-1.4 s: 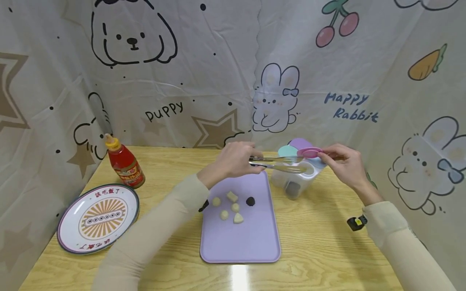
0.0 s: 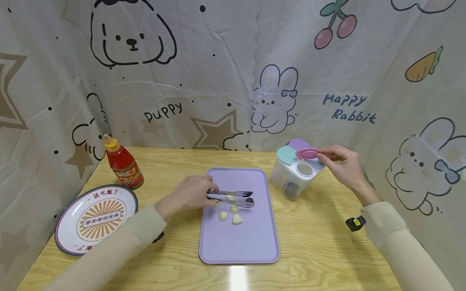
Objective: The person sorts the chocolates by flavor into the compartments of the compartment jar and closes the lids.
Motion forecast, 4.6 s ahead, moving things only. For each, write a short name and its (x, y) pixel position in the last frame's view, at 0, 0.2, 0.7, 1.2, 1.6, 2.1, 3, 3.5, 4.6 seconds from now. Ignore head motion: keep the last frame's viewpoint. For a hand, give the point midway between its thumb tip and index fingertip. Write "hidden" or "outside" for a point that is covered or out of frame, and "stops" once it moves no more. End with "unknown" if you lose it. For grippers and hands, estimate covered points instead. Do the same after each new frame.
metal tongs: (222, 197) (223, 197) (227, 198) (227, 194) (229, 192) (251, 175) (279, 160) (279, 161) (205, 164)
dark chocolate piece: (250, 201) (250, 201) (251, 201) (253, 197) (255, 195) (277, 177) (304, 159) hidden hidden
left hand: (218, 197) (219, 197) (223, 197) (223, 195) (225, 193) (244, 177) (270, 160) (269, 162) (202, 169)

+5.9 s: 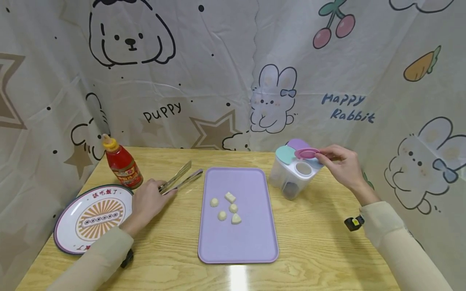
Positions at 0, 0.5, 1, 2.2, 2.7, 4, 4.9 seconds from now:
left hand: (173, 186) (176, 191) (181, 180) (288, 161) (299, 160) (297, 174) (306, 176)
right hand: (314, 155) (315, 155) (314, 155) (314, 160) (314, 163) (306, 176) (309, 159)

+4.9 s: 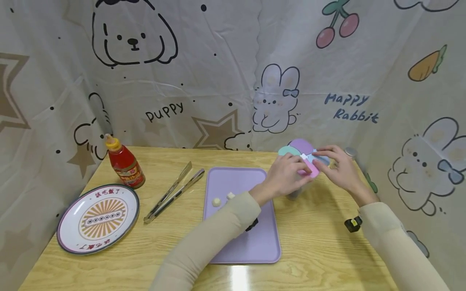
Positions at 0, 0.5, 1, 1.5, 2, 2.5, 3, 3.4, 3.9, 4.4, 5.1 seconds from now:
left hand: (308, 176) (303, 175) (290, 166) (290, 167) (292, 172) (292, 172) (293, 169) (294, 168) (294, 169) (274, 170) (196, 180)
right hand: (311, 159) (314, 162) (315, 175) (308, 179) (304, 176) (304, 176) (307, 172) (314, 166) (317, 160) stops

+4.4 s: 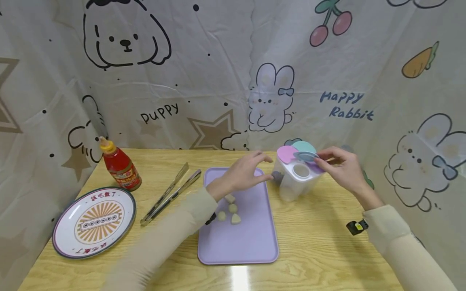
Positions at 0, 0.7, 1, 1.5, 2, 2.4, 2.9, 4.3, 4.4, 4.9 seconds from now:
metal tongs: (169, 194) (169, 194) (170, 193) (170, 193) (170, 192) (168, 189) (170, 197) (186, 209) stops
left hand: (270, 169) (193, 180) (178, 187) (175, 191) (173, 192) (171, 189) (172, 196) (186, 209) stops

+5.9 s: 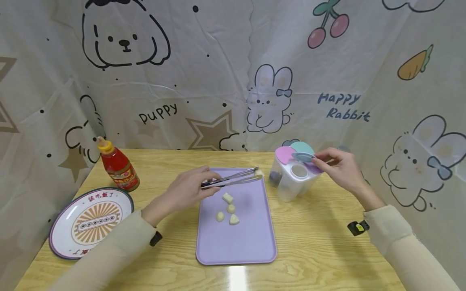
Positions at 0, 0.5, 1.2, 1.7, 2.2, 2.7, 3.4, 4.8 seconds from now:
metal tongs: (226, 180) (260, 169) (273, 168) (269, 168) (242, 174) (211, 190) (201, 203) (205, 197)
round white chocolate piece: (258, 173) (292, 164) (301, 165) (287, 193) stops
rectangular white chocolate piece: (228, 198) (228, 198) (228, 198) (228, 198) (228, 198) (228, 198) (228, 198) (232, 188)
left hand: (221, 184) (252, 173) (263, 172) (260, 172) (237, 178) (209, 191) (200, 205) (203, 199)

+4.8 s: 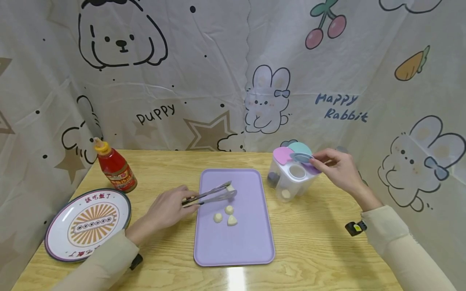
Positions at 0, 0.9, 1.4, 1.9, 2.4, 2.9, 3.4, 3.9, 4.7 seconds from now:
metal tongs: (202, 198) (242, 177) (267, 171) (270, 171) (270, 172) (259, 172) (224, 187) (195, 202) (186, 220)
rectangular white chocolate piece: (230, 188) (271, 168) (295, 165) (297, 165) (296, 168) (280, 190) stops
left hand: (200, 200) (236, 180) (258, 175) (262, 174) (261, 174) (251, 176) (219, 190) (191, 203) (184, 221)

